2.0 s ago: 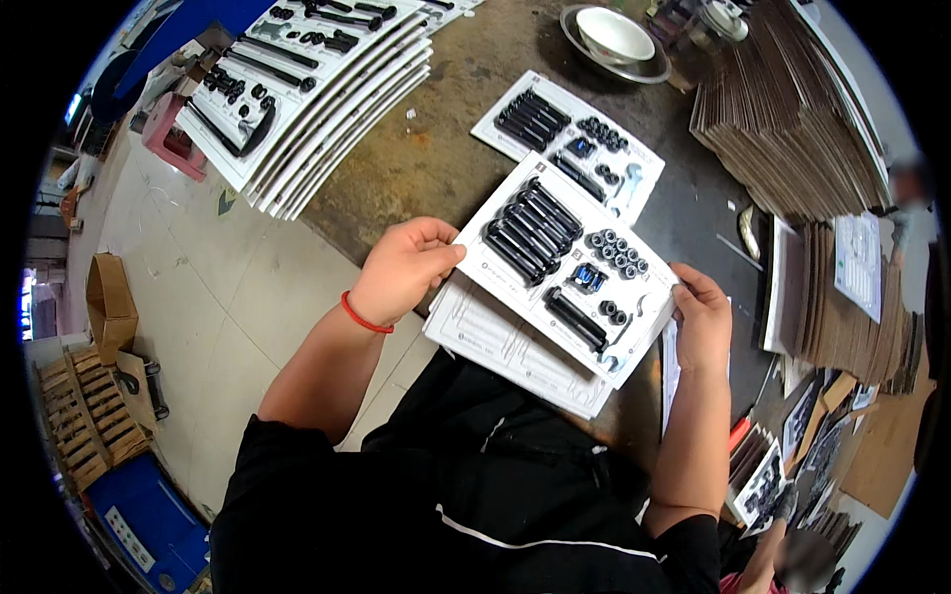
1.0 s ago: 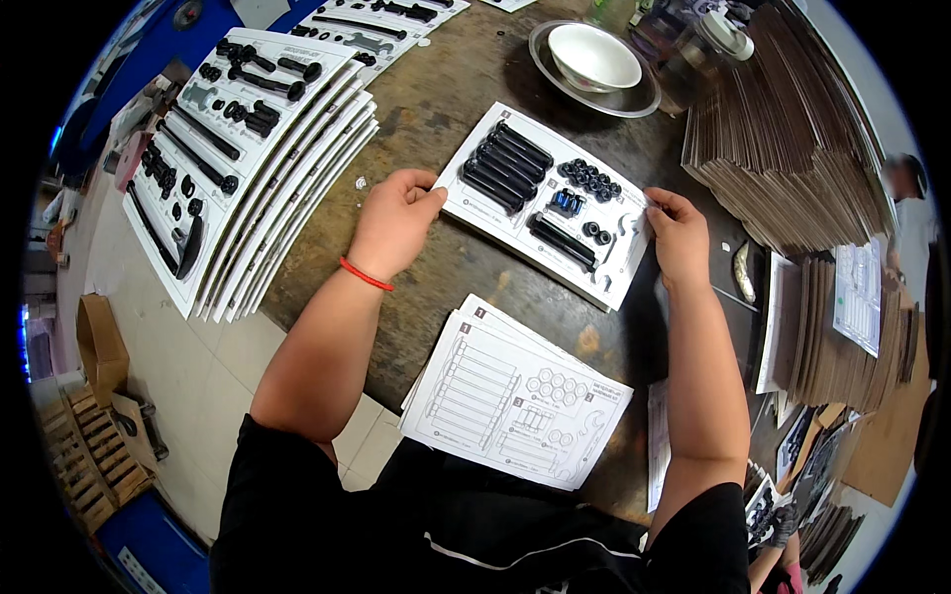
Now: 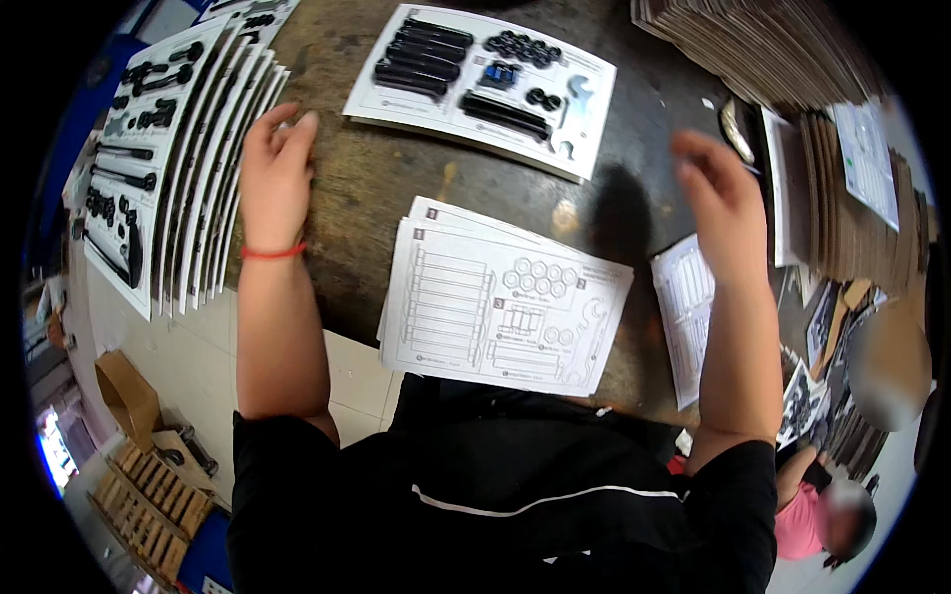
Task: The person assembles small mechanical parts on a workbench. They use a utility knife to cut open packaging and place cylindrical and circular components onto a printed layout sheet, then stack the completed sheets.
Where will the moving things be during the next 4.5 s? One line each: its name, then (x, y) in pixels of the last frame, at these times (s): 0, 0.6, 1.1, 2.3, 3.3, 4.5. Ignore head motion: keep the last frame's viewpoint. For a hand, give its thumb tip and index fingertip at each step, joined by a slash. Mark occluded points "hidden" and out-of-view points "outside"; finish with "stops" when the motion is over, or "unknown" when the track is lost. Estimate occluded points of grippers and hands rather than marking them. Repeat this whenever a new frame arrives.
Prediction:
empty printed card with green sticker: (685, 316) (685, 316) (703, 335) (899, 224) (708, 198) (715, 139)
empty printed card with green sticker: (866, 160) (866, 160) (866, 160) (914, 233) (702, 202) hidden
left hand: (314, 120)/(301, 110) (534, 346)/(545, 302) (666, 349)/(670, 332) (591, 292)/(594, 258) (691, 157)/(689, 82) (613, 309)/(634, 268)
right hand: (682, 175)/(675, 144) (665, 373)/(714, 337) (649, 404)/(675, 377) (877, 288)/(880, 289) (715, 263)/(710, 257) (804, 307)/(800, 316)

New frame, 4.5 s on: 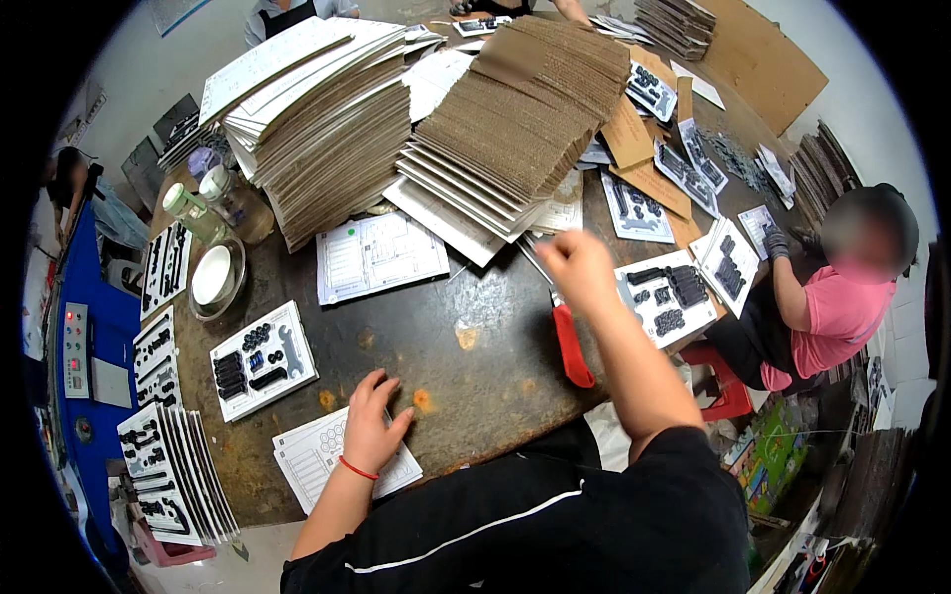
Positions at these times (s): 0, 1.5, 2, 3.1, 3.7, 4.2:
shrink-wrapped hardware card with green sticker: (636, 208) (627, 199) (611, 153) (431, 338) (433, 341) (456, 330)
orange utility knife: (571, 337) (571, 337) (571, 337) (569, 324) (551, 338) (507, 352)
bunch of long black bolts: hidden hidden hidden (401, 348) (399, 349) (425, 339)
cluster of black nuts: hidden hidden hidden (435, 311) (436, 308) (464, 301)
white printed layout sheet: (348, 457) (392, 435) (393, 434) (378, 446) stops
left hand: (408, 415)/(393, 383) (364, 449)/(321, 430) (372, 444)/(330, 427) (399, 374)/(366, 332) (392, 355)/(364, 324) (416, 418)/(384, 378)
right hand: (538, 249)/(553, 253) (631, 243)/(617, 209) (647, 184)/(640, 183) (567, 361)/(566, 327) (547, 369)/(547, 329) (510, 373)/(505, 336)

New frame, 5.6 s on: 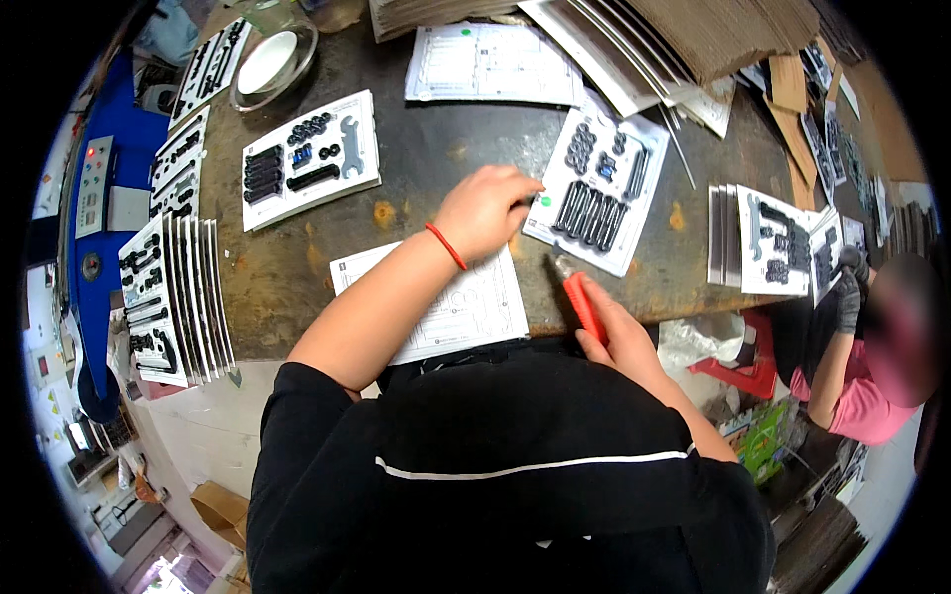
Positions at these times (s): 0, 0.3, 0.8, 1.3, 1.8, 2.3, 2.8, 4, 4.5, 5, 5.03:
shrink-wrapped hardware card with green sticker: (597, 181) (600, 181) (600, 181) (600, 180) (607, 204) (607, 205) (607, 205) (595, 218) (594, 218) (587, 210) (588, 211)
orange utility knife: (581, 300) (561, 273) (615, 296) (669, 288) (644, 234) (630, 230) (628, 275) (612, 155) (638, 171) (594, 273) (582, 277)
bunch of long black bolts: (590, 215) (590, 214) (590, 214) (603, 214) (571, 213) (573, 213) (573, 213) (551, 189) stops
cluster of black nuts: (580, 148) (579, 146) (579, 146) (576, 147) (615, 165) (613, 166) (613, 166) (621, 201) stops
left hand: (521, 204)/(538, 182) (551, 190)/(573, 161) (548, 195)/(569, 161) (617, 237)/(591, 170) (554, 250)/(556, 183) (555, 253)/(556, 185) (558, 250)/(557, 184) (521, 222)/(517, 167) (519, 222)/(512, 169) (498, 194)/(530, 167) (499, 192)/(535, 163)
right hand: (583, 333)/(591, 273) (564, 310)/(565, 260) (624, 328)/(624, 283) (661, 322)/(683, 281) (657, 255)/(647, 214) (656, 256)/(636, 219) (646, 307)/(641, 265) (634, 183)/(607, 145) (666, 195)/(627, 162) (613, 306)/(606, 261) (597, 318)/(591, 269)

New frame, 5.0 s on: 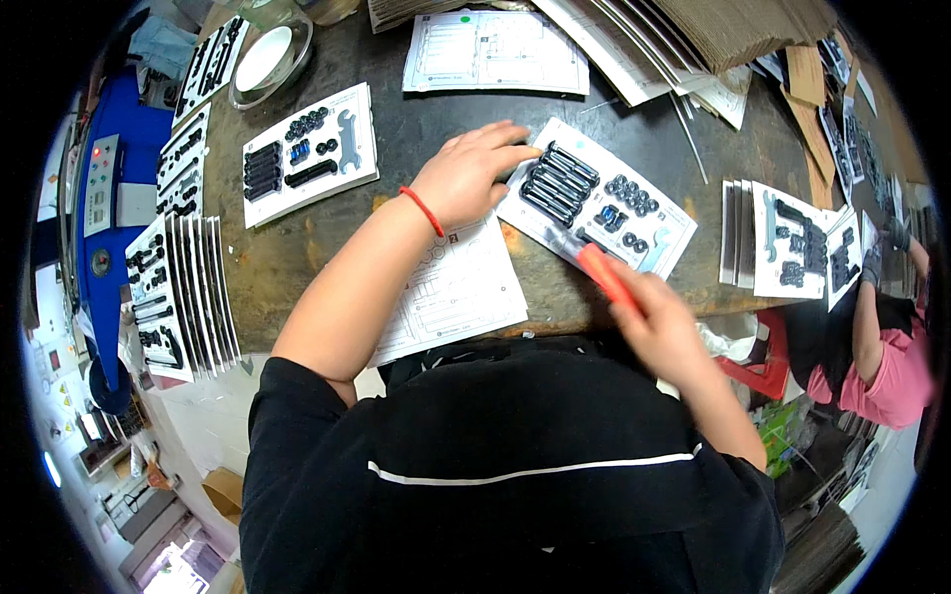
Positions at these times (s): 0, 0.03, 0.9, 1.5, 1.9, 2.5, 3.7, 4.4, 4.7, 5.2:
shrink-wrapped hardware card with green sticker: (594, 205) (596, 206) (627, 196) (617, 186) (617, 186) (617, 186) (617, 186) (617, 186) (617, 186) (603, 184)
orange utility knife: (600, 272) (587, 276) (647, 298) (653, 153) (659, 157) (646, 161) (615, 202) (615, 202) (635, 166) (668, 192)
bunch of long black bolts: (559, 184) (560, 185) (581, 186) (589, 193) (582, 193) (398, 194) (402, 300) (381, 302) (360, 293) (360, 293)
cluster of black nuts: (632, 195) (633, 197) (644, 161) (625, 156) (625, 156) (625, 156) (625, 156) (625, 156) (625, 156) (636, 165)
white printed layout sheet: (438, 290) (438, 290) (438, 290) (438, 290) (438, 290) (438, 290) (421, 280) stops
left hand: (503, 187)/(536, 159) (504, 185)/(542, 155) (549, 215)/(568, 151) (579, 224)/(573, 163) (565, 204)/(578, 158) (375, 211)/(421, 152) (424, 333)/(387, 259) (379, 338)/(352, 275) (443, 328)/(436, 262) (604, 250)/(615, 212)
right hand: (619, 306)/(614, 259) (603, 318)/(597, 267) (644, 327)/(654, 283) (642, 201)/(651, 158) (641, 206)/(652, 159) (645, 202)/(653, 160) (493, 319)/(443, 287) (428, 326)/(418, 295) (629, 193)/(647, 165) (660, 218)/(655, 213)

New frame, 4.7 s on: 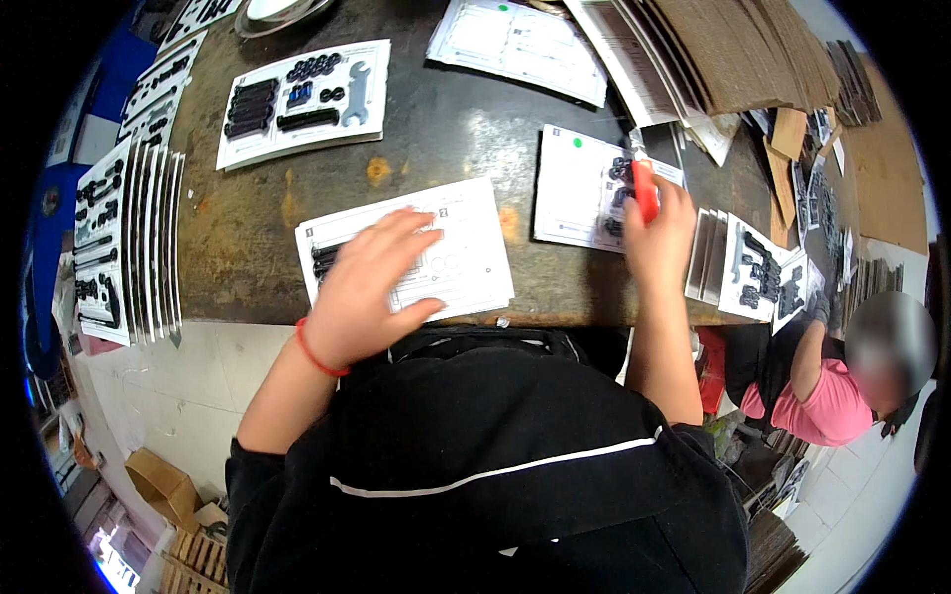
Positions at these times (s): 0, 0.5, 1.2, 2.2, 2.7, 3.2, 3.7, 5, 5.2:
shrink-wrapped hardware card with green sticker: (606, 190) (597, 192) (545, 179) (557, 195) (559, 196) (559, 196) (564, 202) (564, 242) (564, 242)
orange utility knife: (642, 181) (657, 210) (634, 232) (594, 247) (595, 240) (618, 271) (641, 290) (650, 261) (673, 276)
cluster of black nuts: (621, 169) (632, 181) (580, 188) (595, 197) (595, 197) (595, 197) (601, 208) (586, 270) (587, 269)
left hand: (429, 306)/(439, 234) (586, 254)/(604, 220) (548, 234)/(562, 146) (562, 243)/(552, 161) (563, 243)/(555, 162) (557, 242)/(554, 163) (552, 245)/(571, 171) (521, 279)/(584, 223) (524, 278)/(584, 219)
right hand: (622, 205)/(644, 183) (642, 233)/(636, 228) (637, 240)/(634, 213) (596, 289)/(601, 246) (593, 281)/(601, 238) (631, 314)/(624, 275) (653, 330)/(652, 292) (679, 283)/(666, 254) (693, 290)/(688, 258)

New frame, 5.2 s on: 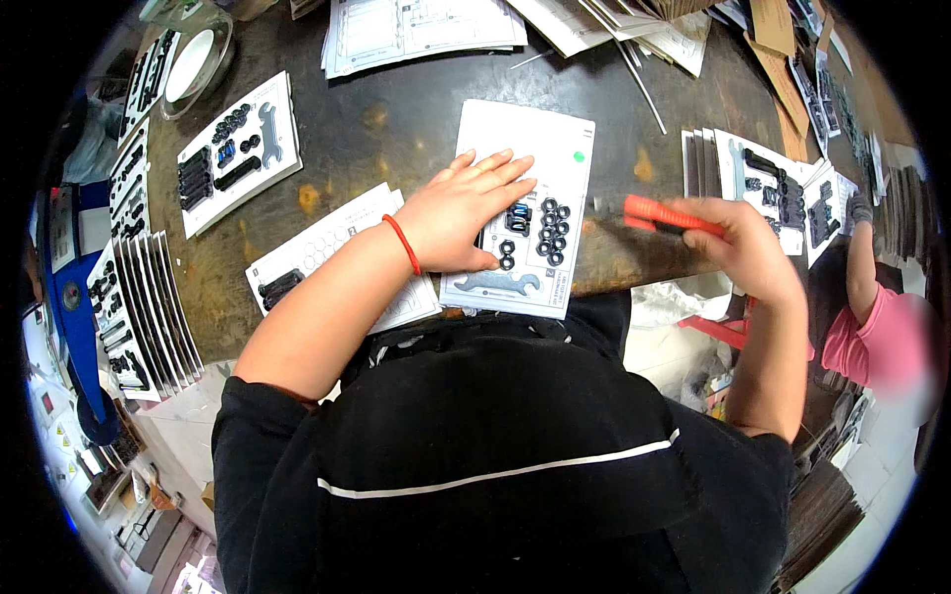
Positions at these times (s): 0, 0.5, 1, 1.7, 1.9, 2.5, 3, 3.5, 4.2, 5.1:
orange utility knife: (663, 217) (594, 116) stops
cluster of black nuts: (553, 232) (558, 179) (552, 173) (563, 199) (592, 174) (592, 191) (596, 202) (592, 197) (589, 223) (567, 211)
left hand: (487, 258)/(534, 177) (525, 246)/(518, 158) (527, 247)/(519, 160) (528, 245)/(520, 159) (526, 246)/(519, 159) (535, 223)/(528, 148) (565, 199)/(597, 174) (565, 192)/(592, 178) (560, 216)/(588, 196) (543, 221)/(574, 183)
right hand: (686, 231)/(671, 193) (550, 188)/(569, 152) (546, 189)/(556, 162) (560, 200)/(565, 186) (583, 183)/(593, 168) (583, 206)/(607, 183) (582, 210)/(605, 186) (581, 212)/(604, 194) (581, 233)/(598, 212) (586, 234)/(605, 201)

